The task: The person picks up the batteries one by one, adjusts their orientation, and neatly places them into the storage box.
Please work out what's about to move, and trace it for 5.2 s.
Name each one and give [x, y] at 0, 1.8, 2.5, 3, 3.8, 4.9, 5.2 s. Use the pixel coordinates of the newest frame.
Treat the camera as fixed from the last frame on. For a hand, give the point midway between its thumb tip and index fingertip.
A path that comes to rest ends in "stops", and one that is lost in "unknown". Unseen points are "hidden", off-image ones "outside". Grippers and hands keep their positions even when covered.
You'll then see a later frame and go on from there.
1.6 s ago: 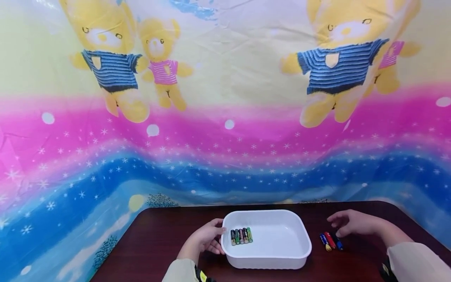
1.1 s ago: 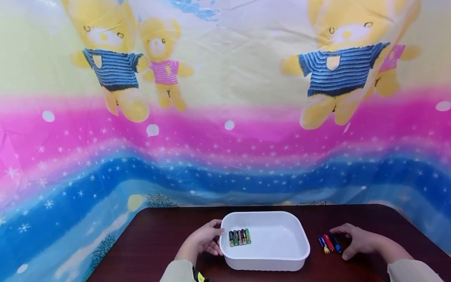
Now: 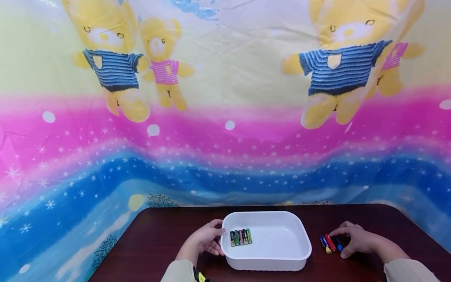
black and blue battery: [338, 244] [328, 219] [314, 208] [301, 203] [281, 201] [267, 213] [265, 225]
right hand: [339, 246] [328, 222] [316, 209] [303, 205] [283, 201] [269, 215] [267, 227]

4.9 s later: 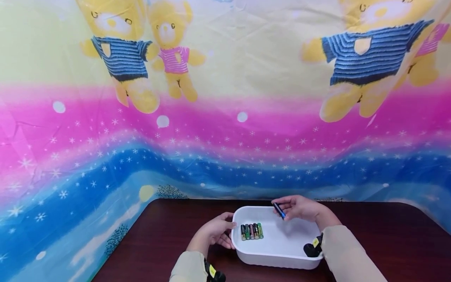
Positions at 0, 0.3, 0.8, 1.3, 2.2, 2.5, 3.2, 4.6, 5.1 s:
black and blue battery: [279, 210] [276, 221] [269, 229] [265, 229] stops
right hand: [281, 211] [278, 223] [270, 230] [266, 230] [267, 230] [269, 229] [283, 215] [347, 231] [350, 243]

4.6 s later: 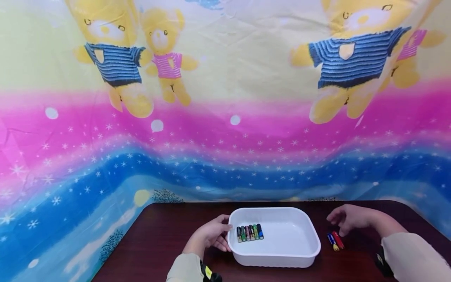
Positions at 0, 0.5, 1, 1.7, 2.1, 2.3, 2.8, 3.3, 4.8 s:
red battery: [338, 240] [338, 240] [337, 240] [336, 227] [334, 219] [332, 220] [327, 210] [322, 205] [284, 190]
right hand: [339, 229] [342, 240] [342, 241] [340, 231] [338, 222] [335, 222] [328, 213] [324, 207] [287, 191]

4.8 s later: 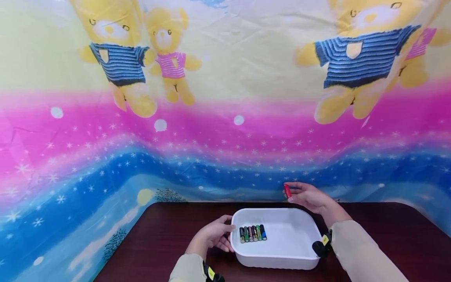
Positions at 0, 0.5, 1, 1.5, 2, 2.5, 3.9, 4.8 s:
red battery: [288, 191] [280, 194] [275, 213] [272, 226] [270, 229] [268, 230] stops
right hand: [290, 192] [283, 195] [278, 215] [275, 229] [271, 231] [269, 232] [270, 231] [311, 209]

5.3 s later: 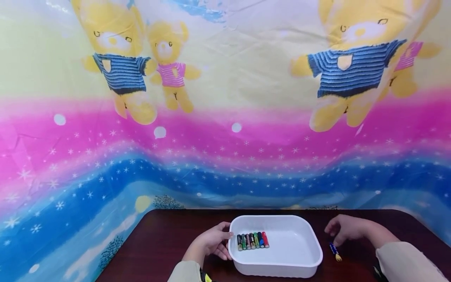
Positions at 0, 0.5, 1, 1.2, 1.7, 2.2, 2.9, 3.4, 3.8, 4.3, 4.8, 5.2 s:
blue and yellow battery: [335, 252] [335, 252] [334, 251] [334, 251] [334, 251] [334, 244] [333, 232] [330, 227] [327, 223] [322, 220] [316, 217] [311, 216]
right hand: [335, 240] [341, 251] [339, 252] [339, 253] [340, 254] [337, 247] [336, 236] [332, 230] [329, 226] [325, 223] [319, 219] [314, 218]

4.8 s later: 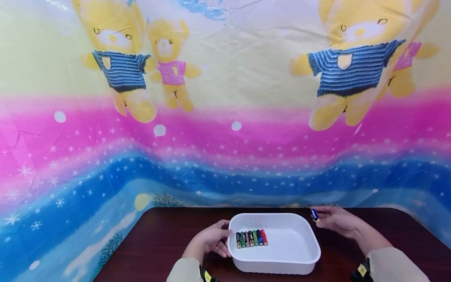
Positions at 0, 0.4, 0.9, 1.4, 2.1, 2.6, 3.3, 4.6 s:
blue and yellow battery: [314, 215] [310, 214] [300, 209] [289, 204] [275, 207] [273, 217] [273, 237] [270, 235]
right hand: [318, 217] [312, 216] [303, 211] [290, 205] [277, 207] [275, 218] [275, 238] [270, 236]

